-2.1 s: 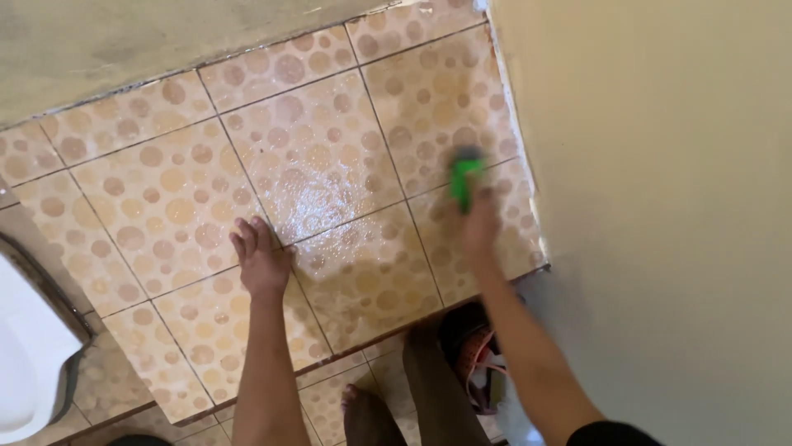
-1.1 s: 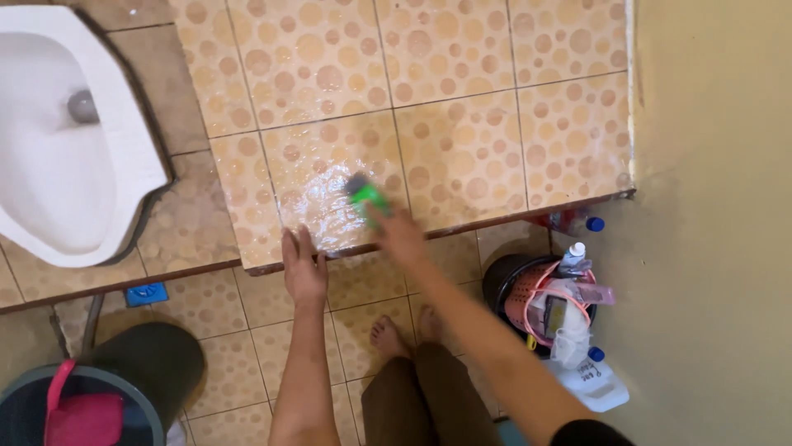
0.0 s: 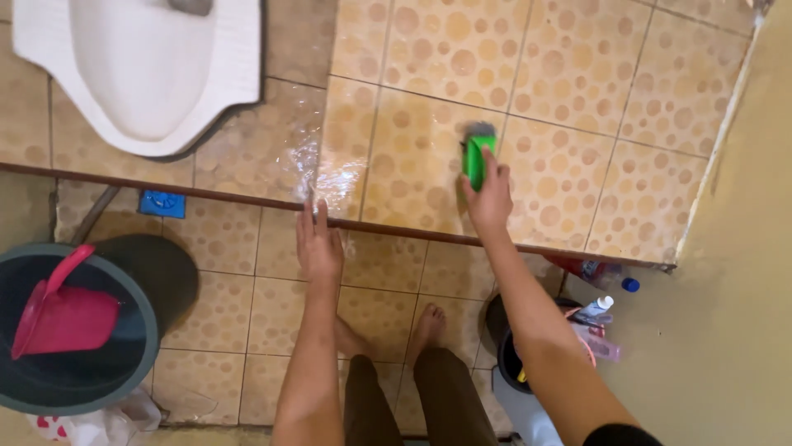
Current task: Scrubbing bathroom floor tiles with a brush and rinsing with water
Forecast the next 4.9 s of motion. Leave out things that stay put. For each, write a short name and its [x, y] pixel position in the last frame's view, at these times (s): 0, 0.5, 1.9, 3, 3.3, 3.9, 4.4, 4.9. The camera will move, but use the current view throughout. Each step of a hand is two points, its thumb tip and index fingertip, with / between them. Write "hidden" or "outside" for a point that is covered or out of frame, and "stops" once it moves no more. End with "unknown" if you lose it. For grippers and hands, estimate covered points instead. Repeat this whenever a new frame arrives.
green scrub brush: [479, 156] [303, 163] hidden hidden [417, 81] [386, 140] [367, 191] [361, 184]
left hand: [336, 231]/[321, 204] [291, 232]/[279, 206] [242, 154]/[231, 129] [245, 132]/[239, 104] [253, 135]/[247, 106] [246, 138]/[236, 109] [241, 147]/[235, 118] [243, 149]/[238, 122]
right hand: [457, 180]/[478, 150] [314, 192]/[296, 163] [368, 141]/[371, 147] [365, 215]/[373, 220] [398, 99]/[403, 108] [378, 156]/[381, 156] [350, 202]/[349, 201] [346, 200]/[348, 202]

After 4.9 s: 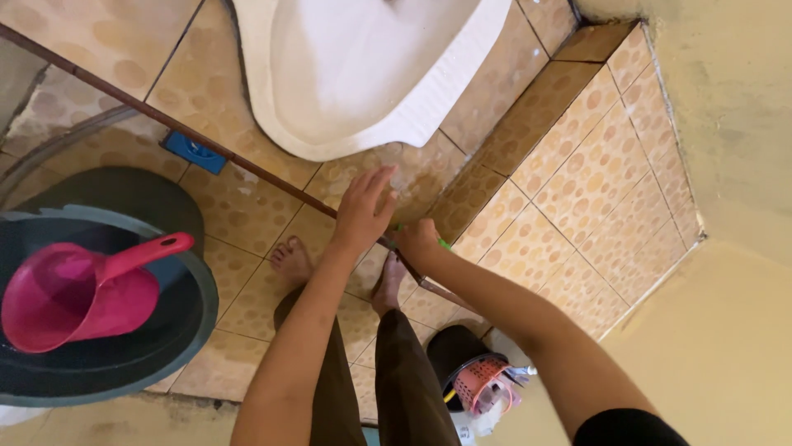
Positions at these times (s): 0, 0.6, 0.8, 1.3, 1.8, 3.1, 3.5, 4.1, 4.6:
green scrub brush: [427, 238] [416, 266] [442, 236] [452, 239] [556, 95] [460, 185] [570, 70] [576, 50] [556, 67]
left hand: [393, 195]/[397, 167] [391, 194]/[396, 168] [395, 191]/[398, 165] [410, 187]/[415, 161] [431, 129]/[434, 99] [448, 76]/[459, 41] [446, 79]/[458, 43] [462, 70]/[476, 41] [464, 66]/[478, 35]
right hand: [409, 248]/[405, 247] [420, 260]/[411, 262] [418, 242]/[421, 247] [419, 249]/[417, 246] [527, 98]/[533, 90] [463, 187]/[461, 197] [553, 70]/[547, 79] [552, 61]/[552, 43] [539, 73]/[542, 71]

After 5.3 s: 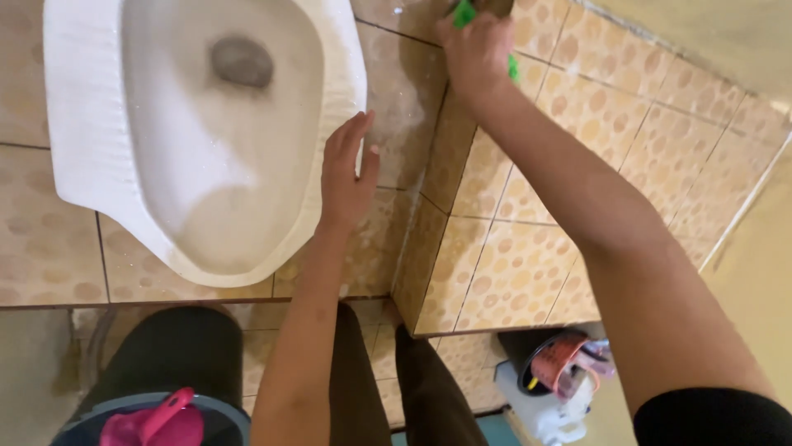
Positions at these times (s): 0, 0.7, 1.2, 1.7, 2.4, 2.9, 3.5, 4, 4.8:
green scrub brush: [486, 40] [515, 57] [502, 70] [508, 67] [461, 148] [456, 141] [519, 223] [461, 308] [495, 283]
left hand: [372, 150]/[372, 117] [363, 153]/[355, 119] [366, 167]/[341, 134] [364, 173]/[341, 138] [363, 178]/[349, 145] [400, 198]/[399, 165] [455, 245]/[450, 216] [440, 305]/[435, 283] outside
right hand: [476, 69]/[455, 29] [457, 73]/[499, 62] [481, 84]/[492, 76] [476, 77]/[495, 68] [439, 147]/[434, 145] [442, 146]/[452, 118] [505, 247]/[519, 223] [446, 318]/[443, 298] [267, 424]/[243, 415]

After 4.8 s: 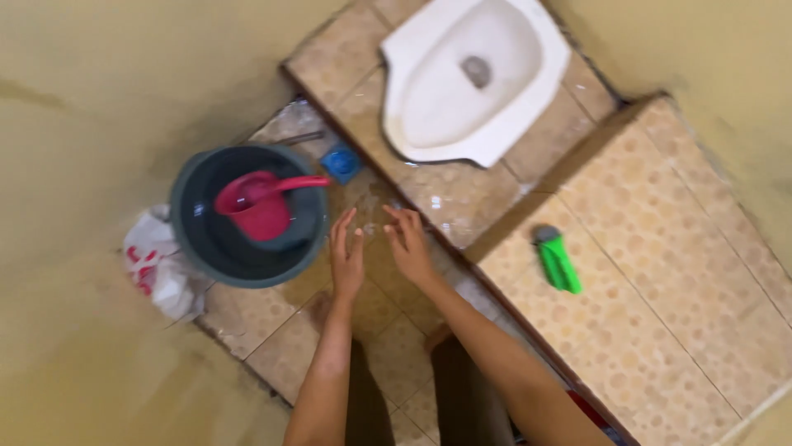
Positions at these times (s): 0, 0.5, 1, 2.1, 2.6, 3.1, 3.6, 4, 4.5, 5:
pink plastic water dipper: [255, 204] [266, 192] [289, 191] [440, 241] [735, 324] [748, 342] [771, 369] [748, 362] [745, 392] outside
left hand: [356, 231]/[353, 211] [257, 201]/[243, 204] [272, 230]/[263, 230] [426, 271]/[432, 270] [717, 338]/[714, 287] [713, 350]/[743, 307] [748, 370]/[783, 332] [720, 366]/[753, 327] [728, 400]/[719, 377] outside
right hand: [388, 227]/[385, 206] [305, 203]/[307, 186] [301, 222]/[309, 219] [458, 300]/[452, 310] [671, 316]/[658, 314] [615, 321]/[608, 318] [611, 332]/[606, 329] [633, 343]/[634, 341] [705, 417]/[685, 404] outside

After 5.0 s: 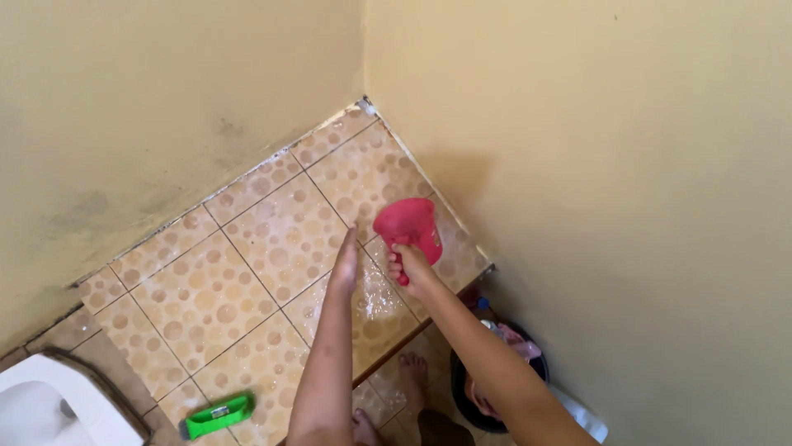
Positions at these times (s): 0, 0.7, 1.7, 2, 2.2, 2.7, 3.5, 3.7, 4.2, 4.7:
pink plastic water dipper: [408, 229] [383, 191] [328, 162] [295, 159] [249, 164] [141, 191] outside outside outside outside
left hand: [359, 218]/[357, 219] [268, 233]/[272, 221] [178, 280]/[185, 266] [165, 293]/[169, 279] [144, 307]/[149, 293] [51, 375]/[61, 350] outside outside outside outside
right hand: [389, 246]/[395, 248] [363, 205]/[362, 211] [312, 194]/[320, 193] [288, 205]/[299, 193] [250, 221]/[259, 206] [176, 271]/[182, 252] outside outside outside outside

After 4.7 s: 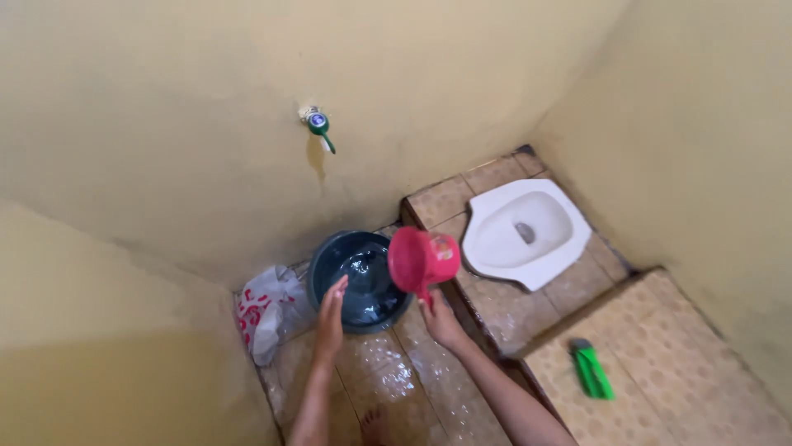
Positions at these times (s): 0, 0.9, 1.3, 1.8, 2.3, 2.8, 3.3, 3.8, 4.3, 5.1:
pink plastic water dipper: [423, 260] [368, 254] [360, 245] [516, 339] outside outside outside outside [702, 429] [655, 409]
left hand: [338, 291]/[347, 275] [329, 239]/[335, 234] [318, 248]/[320, 240] [458, 287]/[461, 278] [643, 391]/[644, 383] outside [689, 406]/[692, 399] [637, 367]/[640, 359] [599, 362]/[605, 355] [589, 378]/[589, 368]
right hand: [415, 300]/[422, 293] [386, 271]/[389, 281] [384, 279]/[384, 284] [524, 399]/[520, 400] outside outside outside outside [682, 439]/outside [633, 437]/[635, 441]

